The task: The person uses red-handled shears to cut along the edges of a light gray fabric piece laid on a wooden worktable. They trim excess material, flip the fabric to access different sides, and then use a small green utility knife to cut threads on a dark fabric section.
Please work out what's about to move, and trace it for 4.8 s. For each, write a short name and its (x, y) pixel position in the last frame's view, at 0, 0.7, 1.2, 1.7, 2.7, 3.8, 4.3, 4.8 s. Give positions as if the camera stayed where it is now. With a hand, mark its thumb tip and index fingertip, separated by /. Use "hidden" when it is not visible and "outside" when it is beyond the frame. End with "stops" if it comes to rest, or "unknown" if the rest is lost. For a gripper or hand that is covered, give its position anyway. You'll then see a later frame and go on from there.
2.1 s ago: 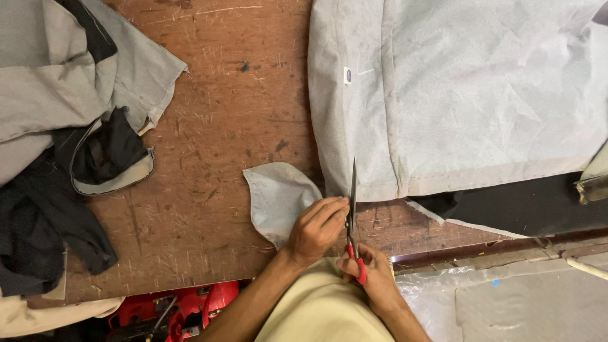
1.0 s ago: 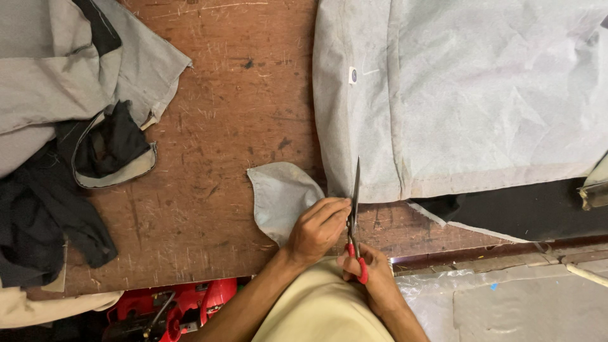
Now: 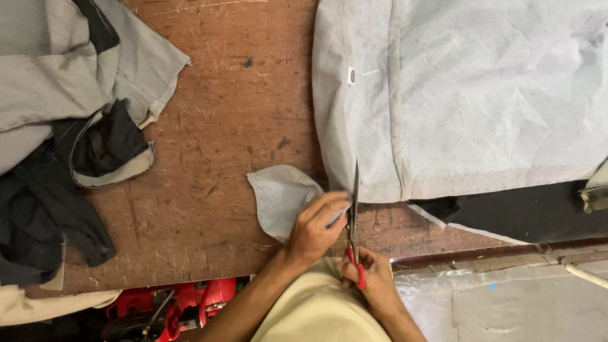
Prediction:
red-handled shears: (352, 228) (355, 227) (354, 226) (357, 222) (358, 219) (359, 210) (358, 206) (359, 197)
light gray fabric cover with black lining: (478, 106) (482, 109) (481, 102) (488, 95) (504, 91) (496, 98) (502, 94) (501, 94)
left hand: (346, 210)/(347, 202) (347, 213)/(351, 197) (347, 208)/(352, 194) (350, 210)/(353, 195) (340, 210)/(343, 196) (337, 207)/(332, 190) (335, 206)/(336, 195) (332, 208)/(332, 198)
right hand: (340, 264)/(343, 263) (338, 260)/(341, 259) (336, 259)/(339, 262) (341, 255)/(342, 258) (342, 254)/(344, 252) (348, 246)/(352, 244) (345, 242)/(350, 243) (345, 231)/(350, 233)

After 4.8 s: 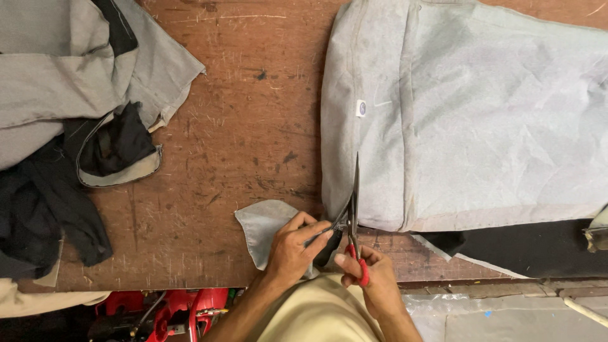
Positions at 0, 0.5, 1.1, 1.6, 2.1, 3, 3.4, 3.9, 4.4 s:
red-handled shears: (354, 223) (356, 225) (357, 213) (361, 212) (363, 202) (370, 182) (372, 177) (373, 163) (370, 166)
light gray fabric cover with black lining: (489, 135) (487, 134) (486, 133) (487, 134) (491, 137) (502, 140) stops
left hand: (328, 234)/(328, 223) (319, 222)/(313, 211) (331, 213)/(337, 201) (328, 214)/(334, 201) (328, 216)/(333, 203) (326, 229)/(331, 215) (321, 231)/(327, 215) (318, 236)/(323, 223) (318, 230)/(312, 206)
right hand: (340, 257)/(344, 258) (341, 260)/(349, 264) (344, 247)/(349, 247) (348, 248)/(353, 246) (347, 237)/(357, 244) (351, 214)/(359, 220) (355, 212)/(366, 219) (358, 198)/(369, 203) (358, 202)/(367, 207)

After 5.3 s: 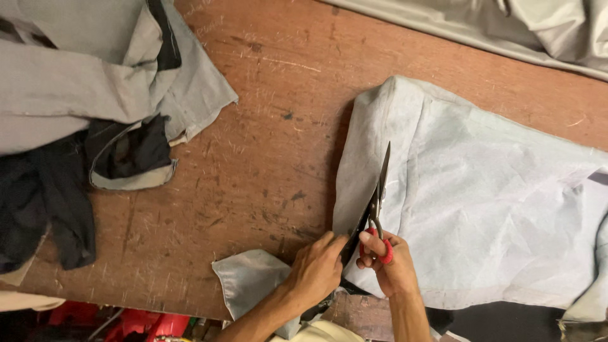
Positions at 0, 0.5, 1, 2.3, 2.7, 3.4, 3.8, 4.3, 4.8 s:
red-handled shears: (376, 207) (381, 204) (379, 200) (391, 186) (397, 179) (404, 180) (407, 188) (421, 209) (436, 221)
light gray fabric cover with black lining: (502, 222) (509, 225) (509, 225) (509, 223) (505, 230) (506, 227) (508, 227) (557, 240) (597, 255)
left hand: (337, 258)/(344, 237) (333, 258)/(342, 237) (334, 260)/(341, 237) (319, 270)/(328, 246) (313, 278)/(322, 259) (305, 283)/(319, 267) (308, 281)/(311, 239) (411, 185)/(433, 152) (444, 177)/(476, 154)
right hand: (364, 232)/(366, 241) (367, 229)/(369, 235) (365, 225)/(368, 232) (371, 216)/(378, 223) (377, 209)/(384, 217) (380, 209)/(389, 219) (386, 215)/(393, 228) (396, 237)/(402, 250) (410, 247)/(413, 259)

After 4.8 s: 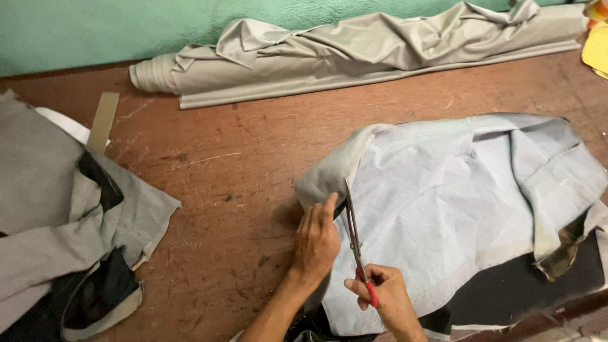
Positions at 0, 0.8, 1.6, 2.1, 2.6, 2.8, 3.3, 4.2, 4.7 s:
red-handled shears: (355, 246) (367, 278) (369, 279) (367, 274) (362, 280) (361, 276) (356, 274) (347, 278) (345, 279)
light gray fabric cover with black lining: (454, 211) (478, 215) (438, 216) (453, 210) (474, 211) (479, 209) (481, 210) (492, 216) (494, 217)
left hand: (332, 210)/(333, 185) (358, 250)/(367, 236) (349, 250)/(358, 235) (351, 257)/(358, 243) (356, 263)/(363, 251) (357, 266)/(363, 254) (354, 269)/(363, 256) (351, 272)/(359, 261) (349, 271)/(357, 260)
right hand: (346, 279)/(356, 288) (350, 315)/(361, 320) (350, 312)/(357, 316) (346, 311)/(355, 312) (348, 314)/(344, 321) (344, 309)/(341, 315) (334, 306)/(336, 310) (325, 302)/(319, 307) (321, 303)/(315, 309)

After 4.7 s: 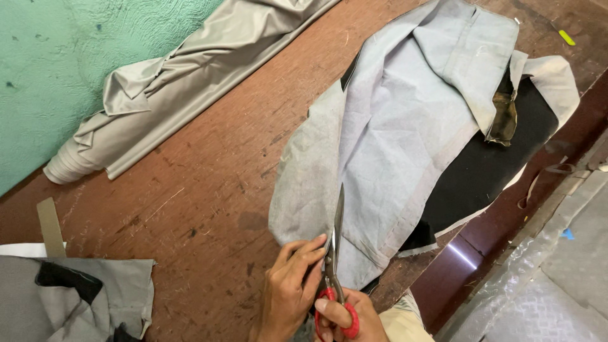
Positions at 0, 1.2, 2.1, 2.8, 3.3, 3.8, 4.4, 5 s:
red-handled shears: (331, 266) (333, 251) (330, 233) (335, 222) (335, 216) (338, 220) (338, 208) (303, 208)
light gray fabric cover with black lining: (412, 135) (411, 136) (412, 141) (415, 142) (412, 144) (413, 144) (412, 144) (388, 136)
left hand: (319, 263)/(319, 250) (316, 268)/(317, 256) (301, 267)/(302, 257) (297, 275)/(299, 265) (289, 280)/(292, 273) (292, 283)/(292, 276) (286, 279)/(287, 272) (253, 259)/(248, 239)
right hand: (319, 303)/(319, 309) (322, 277)/(320, 295) (317, 262)/(317, 273) (325, 247)/(326, 263) (331, 237)/(318, 253) (328, 242)/(325, 259) (333, 224)/(321, 239) (284, 225)/(286, 238)

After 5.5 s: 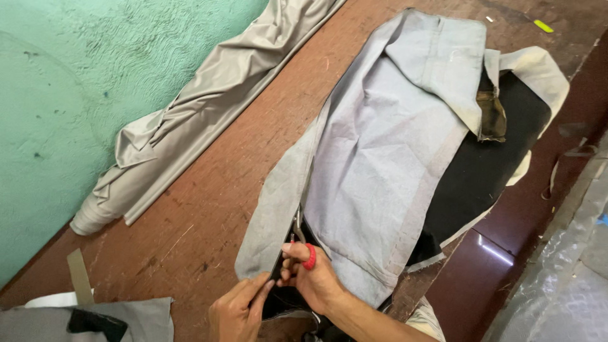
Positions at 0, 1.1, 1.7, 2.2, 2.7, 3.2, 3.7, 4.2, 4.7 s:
red-handled shears: (298, 226) (299, 221) (275, 265) (396, 267) (419, 176) (435, 113) (371, 129) (354, 139) (340, 150)
light gray fabric cover with black lining: (391, 152) (393, 154) (364, 139) (370, 153) (370, 153) (368, 201) (372, 224) (374, 230) (374, 229)
left hand: (267, 285)/(267, 272) (274, 289)/(274, 275) (205, 253)/(201, 248) (323, 246)/(318, 244) (426, 168)/(418, 169) (351, 132)/(350, 130) (330, 159)/(326, 170) (320, 172)/(314, 177) (325, 162)/(311, 166)
right hand: (289, 245)/(286, 256) (290, 254)/(293, 261) (278, 304)/(284, 308) (400, 306)/(414, 305) (428, 210)/(420, 198) (449, 138)/(444, 138) (399, 117)/(396, 123) (371, 121)/(374, 126) (358, 128)/(358, 138)

